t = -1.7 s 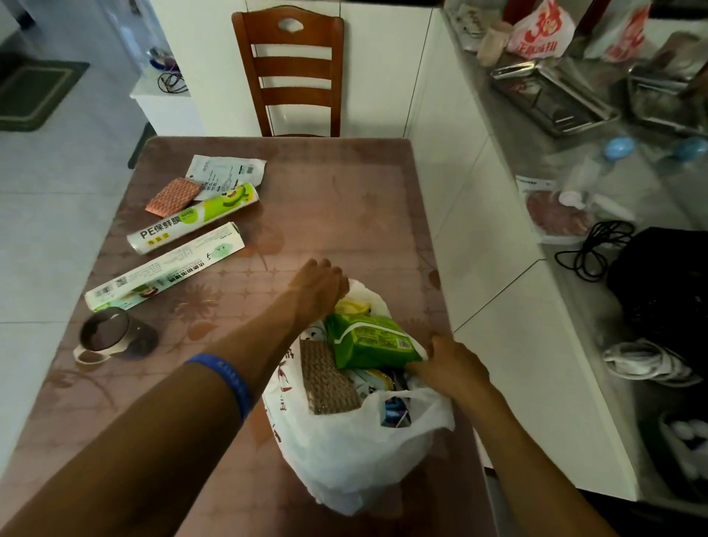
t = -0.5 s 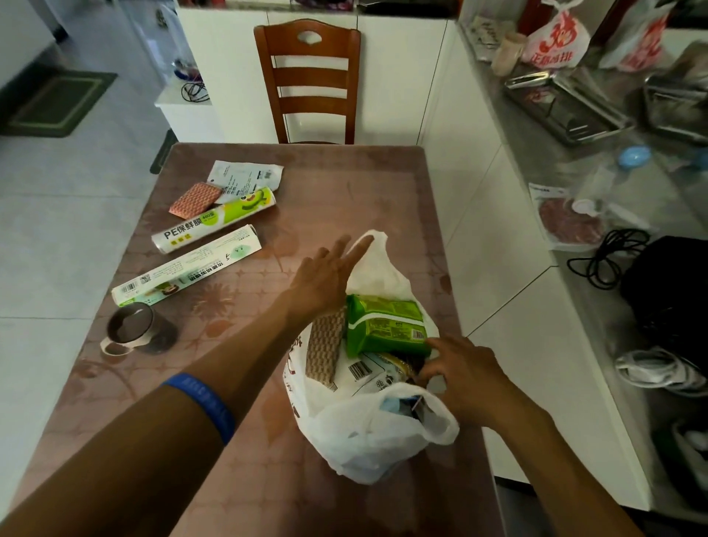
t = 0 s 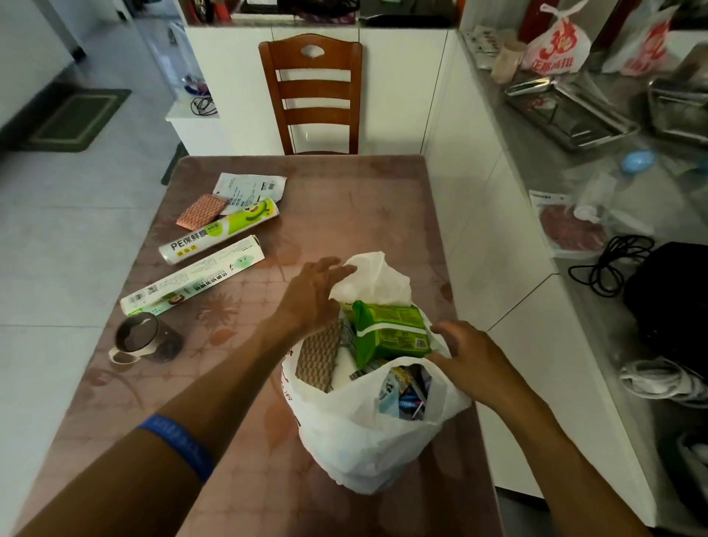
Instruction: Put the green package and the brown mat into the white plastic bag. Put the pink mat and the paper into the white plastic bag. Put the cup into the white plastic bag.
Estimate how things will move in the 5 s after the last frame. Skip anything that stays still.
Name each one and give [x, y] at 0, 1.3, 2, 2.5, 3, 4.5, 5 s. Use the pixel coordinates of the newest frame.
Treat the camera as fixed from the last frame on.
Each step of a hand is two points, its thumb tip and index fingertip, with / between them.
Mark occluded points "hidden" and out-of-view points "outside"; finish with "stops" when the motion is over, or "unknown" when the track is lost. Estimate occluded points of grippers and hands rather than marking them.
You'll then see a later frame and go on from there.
white plastic Dove bag: [371, 410] hidden hidden [291, 267] [291, 267] [377, 398] [355, 378]
pink textured mat: [202, 211] [202, 211] [215, 211] [193, 201] [258, 226] [343, 333] [322, 340]
white printed paper packet: [250, 192] [250, 192] [246, 193] [240, 183] [340, 225] [381, 355] [381, 355]
left hand: [333, 302]/[354, 267] [180, 222]/[178, 204] [215, 222]/[199, 205] [184, 209]/[188, 197] [240, 236]/[241, 218] [349, 327]/[340, 303] [178, 300]/[169, 278]
right hand: [421, 354]/[426, 326] [209, 214]/[215, 189] [258, 200]/[277, 185] [246, 179]/[254, 159] [385, 202]/[373, 187] [375, 281]/[380, 262] [233, 277]/[233, 256]

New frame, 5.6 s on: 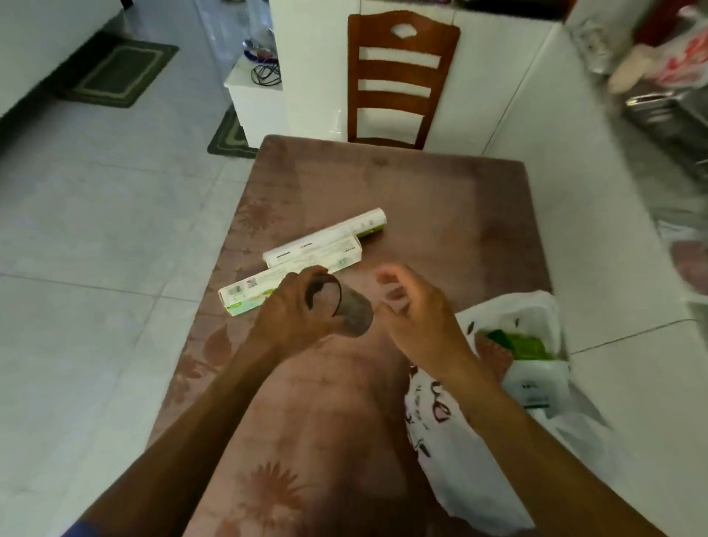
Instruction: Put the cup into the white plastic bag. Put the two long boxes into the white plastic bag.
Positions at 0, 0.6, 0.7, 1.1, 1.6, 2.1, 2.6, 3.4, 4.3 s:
white plastic Dove bag: [503, 421] [514, 447] [505, 437] [515, 460] [492, 391] [492, 391] [492, 391] [484, 443] [493, 422]
translucent cup with handle: [338, 307] [610, 374] [594, 372] [556, 404] [512, 442] [512, 442] [512, 442] [512, 442] hidden
long pale green foil box: [288, 273] [288, 273] [288, 273] [288, 273] [288, 273] [302, 288] [360, 274] outside [529, 367]
left hand: [362, 320]/[337, 274] [579, 492]/[559, 435] [574, 516]/[574, 497] [615, 511]/[613, 494] [334, 317]/[334, 303] [281, 325]/[262, 307] [375, 338]/[368, 324] [507, 331]/[505, 275] outside
right hand: [384, 297]/[381, 273] [650, 361]/[642, 346] [630, 359]/[628, 341] [556, 373]/[546, 365] [380, 281]/[375, 281] [323, 311]/[337, 307] [362, 279]/[362, 272] [688, 444]/[662, 460] [529, 341]/[528, 334]

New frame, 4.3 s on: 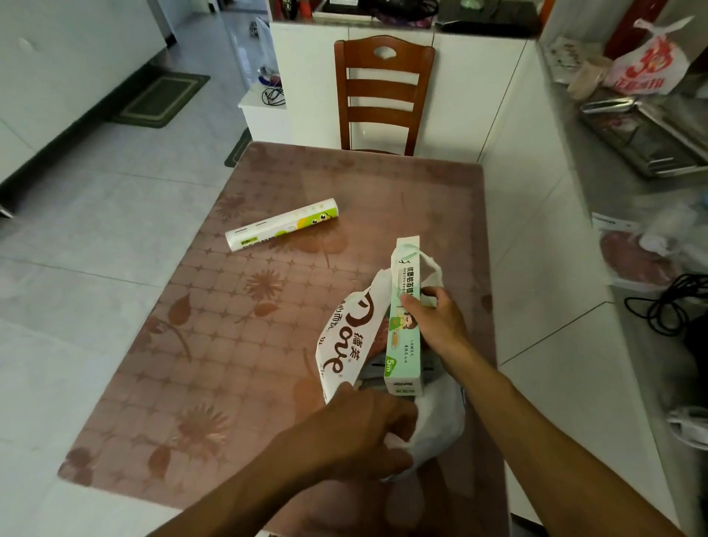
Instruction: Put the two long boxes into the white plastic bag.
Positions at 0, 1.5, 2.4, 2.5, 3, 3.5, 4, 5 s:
white plastic Dove bag: [382, 371] [385, 376] [392, 386] [393, 386] [389, 399] [419, 327] [406, 318] [392, 326]
long pale green foil box: [405, 318] [382, 375] [384, 336] [386, 333] [425, 315] stops
left hand: [412, 446]/[400, 435] [357, 267]/[349, 286] [385, 348]/[384, 353] [384, 342]/[384, 347] [428, 289]/[441, 278] [355, 169]/[367, 166] [334, 209]/[343, 227] [255, 243]/[250, 219]
right hand: [404, 294]/[414, 292] [367, 342]/[383, 326] [425, 441]/[431, 434] [414, 422]/[421, 416] [434, 368]/[460, 406] [565, 281]/[599, 314] [530, 250]/[524, 243] [295, 221]/[287, 190]

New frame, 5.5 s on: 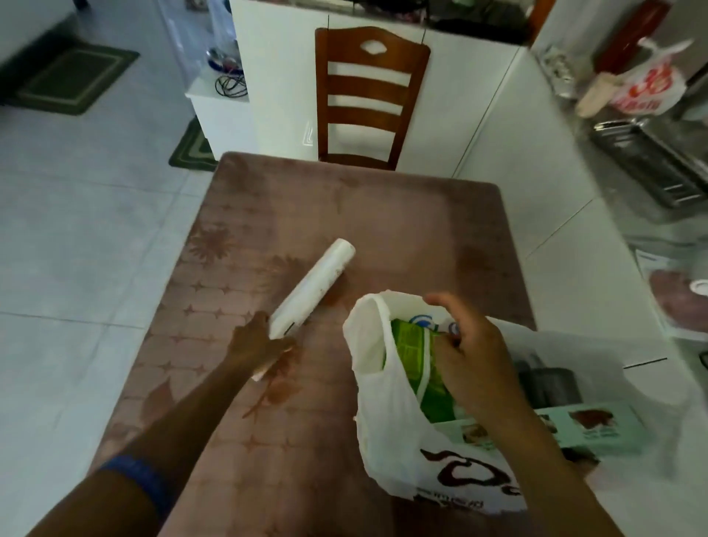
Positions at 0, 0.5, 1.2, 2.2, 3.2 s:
white plastic Dove bag: [476, 421] [476, 421] [500, 424] [499, 417] [382, 346]
white and green cling film roll: [306, 299] [665, 190] [478, 336] [581, 408] [581, 408]
left hand: [300, 338]/[273, 322] [539, 350]/[497, 299] [428, 343]/[441, 361] [493, 319]/[495, 337] [296, 262]/[300, 239]
right hand: [436, 330]/[426, 300] [528, 302]/[551, 232] [515, 383]/[492, 343] [697, 384]/[700, 394] [527, 293]/[520, 269]

